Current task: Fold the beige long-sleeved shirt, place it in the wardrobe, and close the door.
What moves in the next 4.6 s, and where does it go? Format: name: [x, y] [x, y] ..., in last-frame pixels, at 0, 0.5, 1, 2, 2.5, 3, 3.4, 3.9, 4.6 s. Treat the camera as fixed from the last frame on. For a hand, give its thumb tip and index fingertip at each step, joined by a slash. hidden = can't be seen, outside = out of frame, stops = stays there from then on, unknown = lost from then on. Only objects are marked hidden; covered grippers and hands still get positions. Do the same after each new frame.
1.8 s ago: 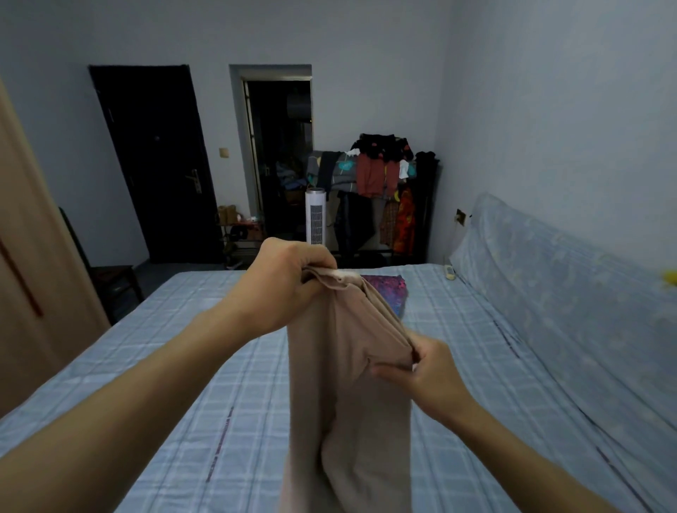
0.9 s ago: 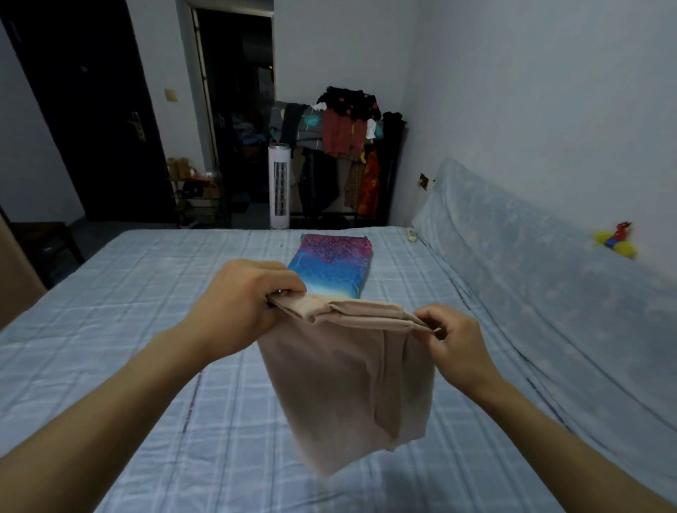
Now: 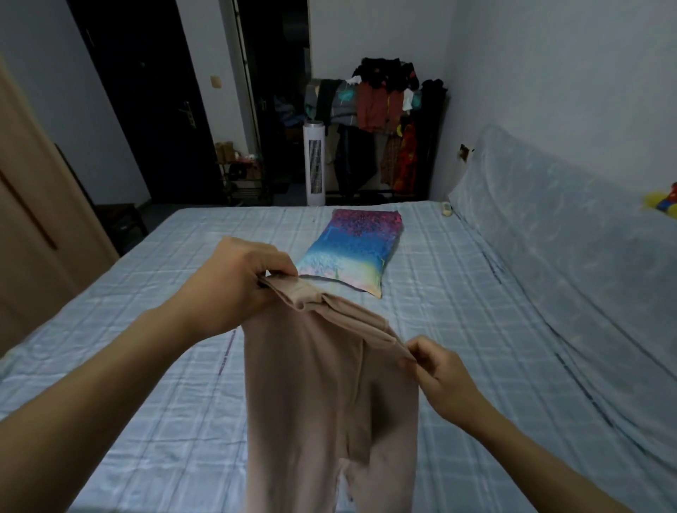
beige long-sleeved shirt: [330, 397] [343, 319] [332, 254] [328, 450] [328, 450] [328, 450] [331, 433] [328, 412] [322, 424]
left hand: [296, 290]/[295, 284] [290, 217]/[292, 216] [274, 213]/[280, 211] [290, 499]/[289, 475] [314, 423]/[315, 419] [349, 375]/[350, 368] [376, 352]/[377, 348] [392, 343]/[391, 339] [382, 354]/[379, 341]
right hand: [401, 357]/[405, 365] [380, 256]/[373, 252] [372, 231]/[365, 226] [359, 445]/[358, 440] [372, 405]/[370, 398] [378, 380]/[379, 370] [374, 361]/[381, 347] [384, 348]/[386, 329] [380, 357]/[390, 342]

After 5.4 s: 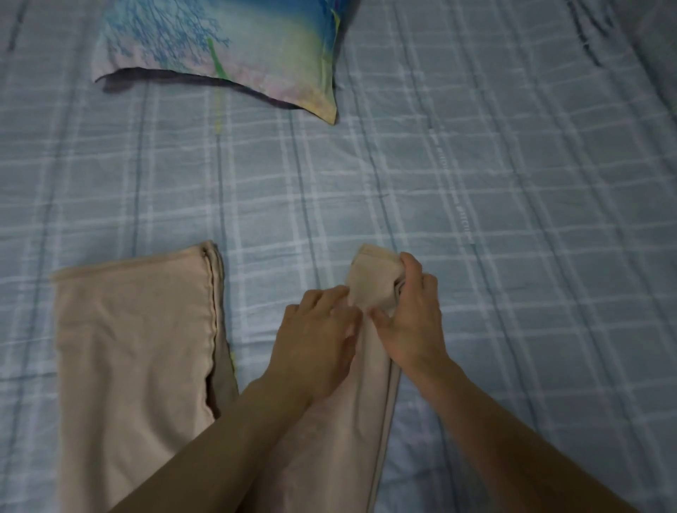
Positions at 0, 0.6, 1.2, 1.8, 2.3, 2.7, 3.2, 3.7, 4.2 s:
beige long-sleeved shirt: [238, 402] [241, 413] [233, 417] [178, 440] [178, 434] [202, 476] [187, 489] [176, 497] outside
left hand: [352, 334]/[360, 310] [380, 341]/[382, 329] [373, 294]/[368, 303] [155, 290]/[144, 316] [79, 374]/[57, 327] [134, 507]/[155, 472] outside outside outside
right hand: [374, 307]/[401, 252] [384, 333]/[402, 339] [360, 366]/[374, 364] [152, 426]/[160, 428] outside/[112, 501] outside outside outside outside

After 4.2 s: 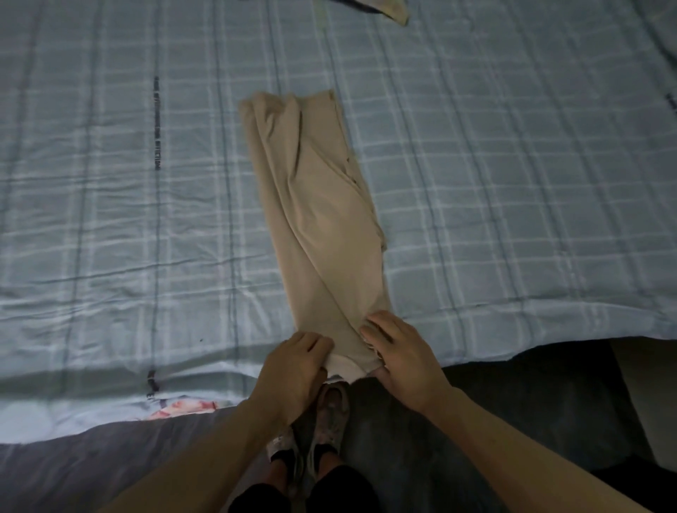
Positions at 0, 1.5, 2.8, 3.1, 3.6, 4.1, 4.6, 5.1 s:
beige long-sleeved shirt: [323, 235] [294, 127] [299, 151] [301, 158] [293, 163] [300, 140] [298, 151] [296, 134]
left hand: [318, 375]/[327, 351] [259, 79]/[242, 58] [305, 184]/[297, 169] [290, 222]/[295, 190] [267, 206]/[279, 195] [272, 124]/[273, 112] [280, 152]/[274, 121] [284, 128]/[284, 123]
right hand: [377, 370]/[365, 333] [315, 71]/[313, 44] [315, 165]/[314, 140] [338, 218]/[332, 177] [337, 217]/[323, 201] [335, 122]/[330, 110] [323, 148]/[331, 121] [321, 118]/[318, 105]

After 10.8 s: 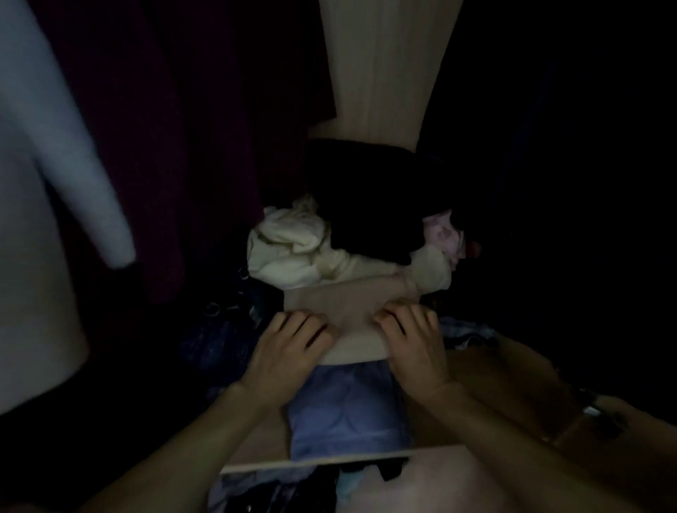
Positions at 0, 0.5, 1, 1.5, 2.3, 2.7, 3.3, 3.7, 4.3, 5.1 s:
beige long-sleeved shirt: [352, 317] [349, 399] [353, 396] [342, 375] [355, 372] [339, 392] stops
left hand: [322, 339]/[331, 329] [291, 489]/[320, 431] [288, 439]/[325, 393] [281, 439]/[316, 397] [322, 417]/[321, 383] [332, 397]/[331, 361] [332, 376]/[338, 342] [348, 422]/[338, 369] outside unknown
right hand: [384, 335]/[378, 315] [392, 437]/[376, 405] [391, 425]/[376, 379] [379, 383]/[362, 365] [364, 401]/[366, 363] [354, 386]/[358, 347] [364, 384]/[367, 342] [385, 415]/[392, 363] outside/[513, 508] unknown

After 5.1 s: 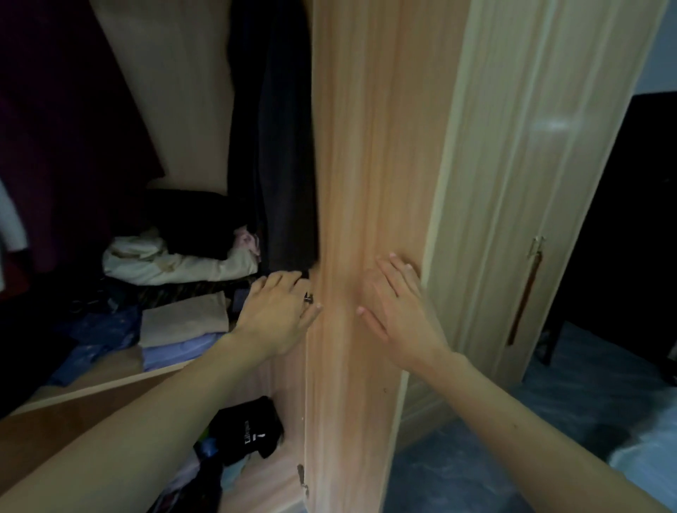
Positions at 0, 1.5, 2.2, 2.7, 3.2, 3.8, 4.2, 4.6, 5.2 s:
light wooden wardrobe door: [376, 233] [289, 230] [212, 212] [207, 200] [213, 201] [119, 263] stops
left hand: [319, 303]/[308, 287] [217, 328]/[204, 297] [121, 321]/[114, 288] [125, 293]/[117, 269] [138, 292]/[134, 257] [108, 312]/[99, 275] outside outside outside
right hand: [360, 305]/[369, 268] [265, 303]/[280, 251] [166, 314]/[164, 254] [167, 305]/[159, 252] [172, 294]/[170, 250] [144, 293]/[148, 258] [19, 337]/[23, 292] outside outside

